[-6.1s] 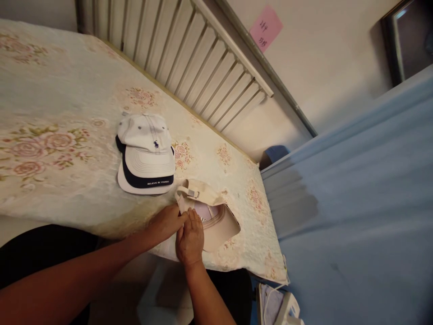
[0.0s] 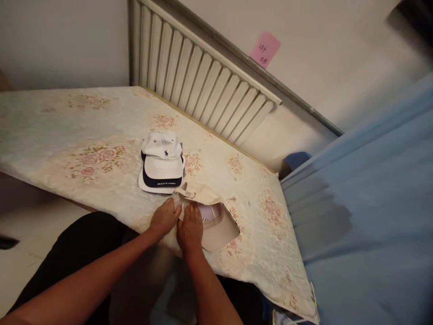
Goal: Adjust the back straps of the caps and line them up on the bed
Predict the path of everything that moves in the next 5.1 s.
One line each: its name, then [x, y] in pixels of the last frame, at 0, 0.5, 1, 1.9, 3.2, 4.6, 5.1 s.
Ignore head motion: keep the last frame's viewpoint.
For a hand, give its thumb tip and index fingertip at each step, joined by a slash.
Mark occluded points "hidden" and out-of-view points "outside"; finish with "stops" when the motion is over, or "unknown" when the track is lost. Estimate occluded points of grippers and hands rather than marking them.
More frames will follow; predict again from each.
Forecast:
beige baseball cap: [208, 215] [208, 216] [207, 215] [211, 216] [217, 196] stops
left hand: [180, 205]/[179, 205] [179, 205]/[179, 202] [178, 205]/[179, 202] [179, 205]/[178, 207] [197, 193]/[206, 186] [195, 197]/[203, 184] [190, 193]/[200, 184]
right hand: [181, 219]/[186, 206] [180, 220]/[185, 206] [180, 221]/[185, 206] [187, 208]/[188, 200] [234, 210]/[233, 199] [247, 217]/[238, 204] [245, 221]/[238, 209]

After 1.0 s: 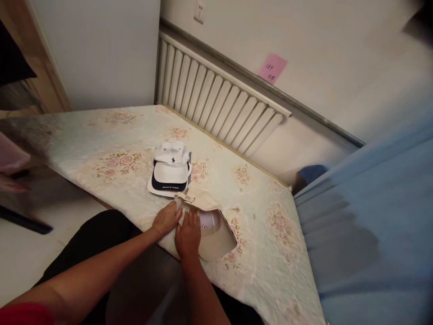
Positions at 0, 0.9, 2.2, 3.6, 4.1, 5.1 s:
beige baseball cap: [207, 222] [210, 223] [210, 201] [213, 199] [211, 201] [213, 204]
left hand: [180, 209]/[181, 207] [181, 209]/[180, 211] [193, 196]/[202, 190] [190, 199]/[200, 189] [186, 195]/[197, 189] [189, 202]/[201, 196]
right hand: [181, 225]/[186, 211] [187, 212]/[189, 205] [225, 215]/[225, 204] [238, 224]/[231, 210] [236, 228]/[230, 215] [235, 230]/[230, 216]

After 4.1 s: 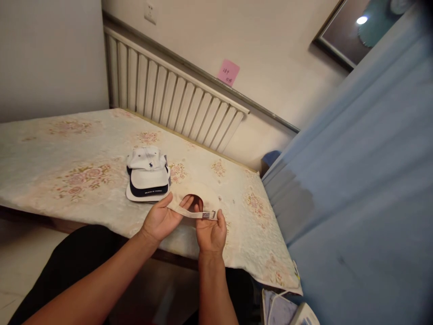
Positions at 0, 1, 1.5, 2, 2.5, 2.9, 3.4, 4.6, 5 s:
left hand: [173, 193]/[182, 186] [177, 198]/[186, 192] [178, 199]/[186, 193] [177, 199]/[186, 193] [178, 198]/[187, 192] [178, 198]/[187, 193] [178, 199]/[187, 193] [179, 201]/[191, 200] [178, 200]/[189, 195]

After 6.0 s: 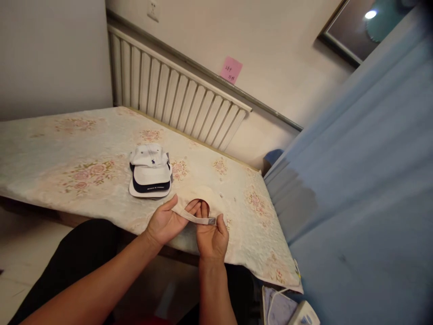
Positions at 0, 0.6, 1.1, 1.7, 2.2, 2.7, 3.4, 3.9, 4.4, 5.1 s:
beige baseball cap: [200, 197] [200, 197] [199, 198] [198, 198] [198, 196] [199, 198] [201, 198] [197, 202] [195, 204] [192, 207]
left hand: [180, 196]/[190, 191] [179, 197]/[189, 193] [179, 196]/[189, 191] [181, 198]/[192, 195] [175, 196]/[185, 190] [177, 196]/[189, 190] [177, 197]/[188, 188] [169, 194]/[181, 184] [165, 198]/[180, 192] [168, 222]/[163, 218]
right hand: [221, 211]/[215, 203] [220, 212]/[215, 203] [220, 213]/[215, 205] [217, 212]/[210, 204] [224, 213]/[219, 203] [219, 213]/[213, 205] [221, 212]/[213, 206] [225, 214]/[221, 207] stops

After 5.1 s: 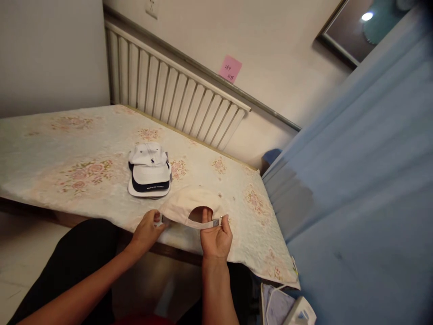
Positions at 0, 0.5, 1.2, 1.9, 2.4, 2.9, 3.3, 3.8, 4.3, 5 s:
beige baseball cap: [192, 206] [197, 212] [213, 210] [214, 211] [207, 214] [224, 212] [243, 201] [246, 190] [245, 196] [244, 199]
left hand: [169, 221]/[164, 217] [173, 211]/[172, 216] [205, 215]/[203, 223] [187, 207]/[190, 209] [192, 211]/[194, 205] [196, 209]/[195, 213] [186, 212]/[186, 207] [183, 214]/[184, 208] [184, 213]/[185, 207] [185, 212]/[187, 210]
right hand: [225, 213]/[222, 208] [228, 218]/[224, 208] [216, 215]/[211, 211] [230, 222]/[231, 210] [226, 235]/[225, 221] [235, 240]/[234, 226] [251, 224]/[250, 215] [252, 204]/[253, 200] [252, 211]/[253, 209] [252, 217]/[253, 218]

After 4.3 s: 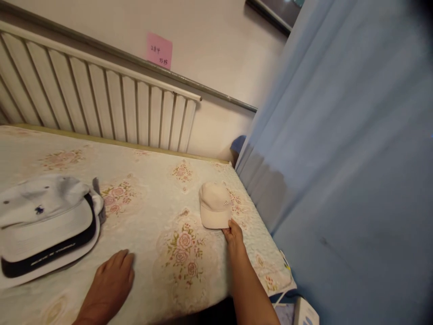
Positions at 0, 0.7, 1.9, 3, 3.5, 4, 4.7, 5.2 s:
white cap with dark pony logo: [42, 215] [42, 215] [42, 215] [39, 217] [36, 215] [35, 210] [28, 184] [85, 234]
left hand: [129, 268]/[133, 256] [128, 268]/[134, 260] [77, 286]/[86, 279] [53, 223]/[13, 230] [50, 221]/[8, 224] [40, 212]/[39, 206] [16, 194]/[17, 179] [68, 238]/[86, 218]
right hand: [228, 220]/[229, 216] [230, 226]/[232, 227] [182, 266]/[180, 262] [179, 267]/[177, 264] stops

